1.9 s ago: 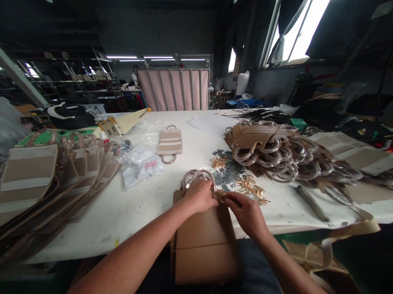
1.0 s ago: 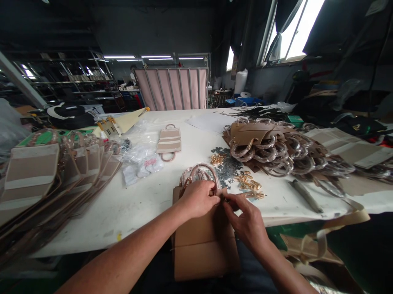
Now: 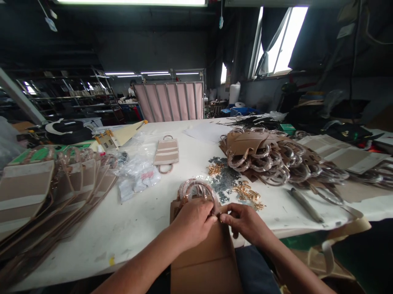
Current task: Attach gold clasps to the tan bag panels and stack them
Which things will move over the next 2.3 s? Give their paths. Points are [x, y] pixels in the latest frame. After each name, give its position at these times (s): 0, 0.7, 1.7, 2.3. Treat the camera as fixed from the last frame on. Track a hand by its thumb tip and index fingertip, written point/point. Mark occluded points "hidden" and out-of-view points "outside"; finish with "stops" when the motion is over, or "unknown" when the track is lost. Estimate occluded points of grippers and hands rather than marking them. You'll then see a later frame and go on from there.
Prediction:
tan bag panel with handle and straps: [204, 253] [196, 230] [200, 223] [200, 226]
left hand: [214, 218]/[212, 219] [179, 219]/[170, 210] [185, 208]/[184, 205] unknown
right hand: [220, 216]/[220, 220] [209, 201]/[206, 205] [218, 173]/[216, 172] [215, 186]/[214, 183]

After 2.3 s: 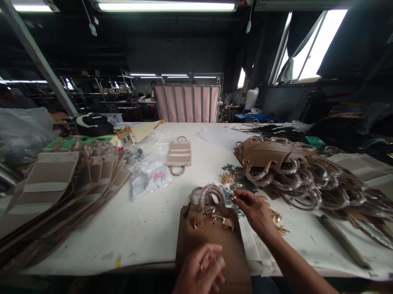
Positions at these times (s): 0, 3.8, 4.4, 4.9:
tan bag panel with handle and straps: [215, 243] [215, 243] [218, 273] [217, 274]
small gold clasp: [233, 197] [216, 244] [219, 239] [211, 241]

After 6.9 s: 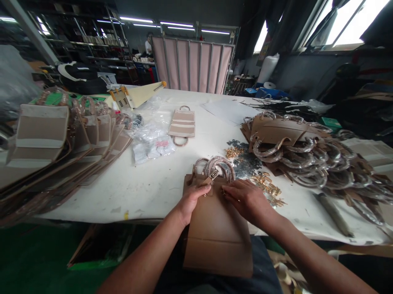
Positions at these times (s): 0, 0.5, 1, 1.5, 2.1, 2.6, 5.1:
tan bag panel with handle and straps: [217, 227] [217, 226] [217, 226] [218, 226] [219, 227] [219, 229] [176, 123]
right hand: [227, 194]/[223, 194] [228, 192]/[222, 191] [226, 193]/[222, 195] [224, 195]/[223, 196] [225, 193]/[223, 198] [226, 193]/[220, 189] [208, 122]/[209, 120]

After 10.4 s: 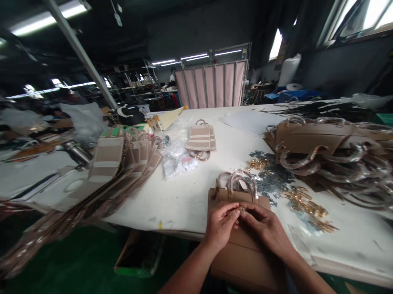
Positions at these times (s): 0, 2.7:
tan bag panel with handle: [244, 245] [305, 197]
right hand: [242, 213]/[237, 207] outside

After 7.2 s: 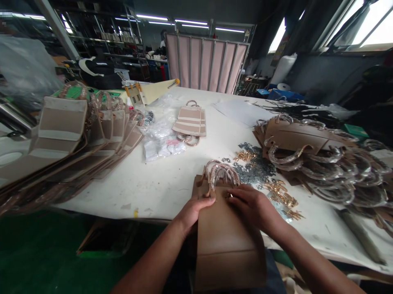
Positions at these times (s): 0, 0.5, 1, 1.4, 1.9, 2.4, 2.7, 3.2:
tan bag panel with handle: [228, 233] [229, 238] [229, 238] [229, 239] [228, 241] stops
right hand: [231, 198]/[224, 195] [233, 198]/[225, 192] [231, 200]/[228, 202] [232, 200]/[230, 205] [233, 202]/[233, 208] [231, 205]/[234, 213] [231, 205]/[232, 208] [231, 205]/[227, 203]

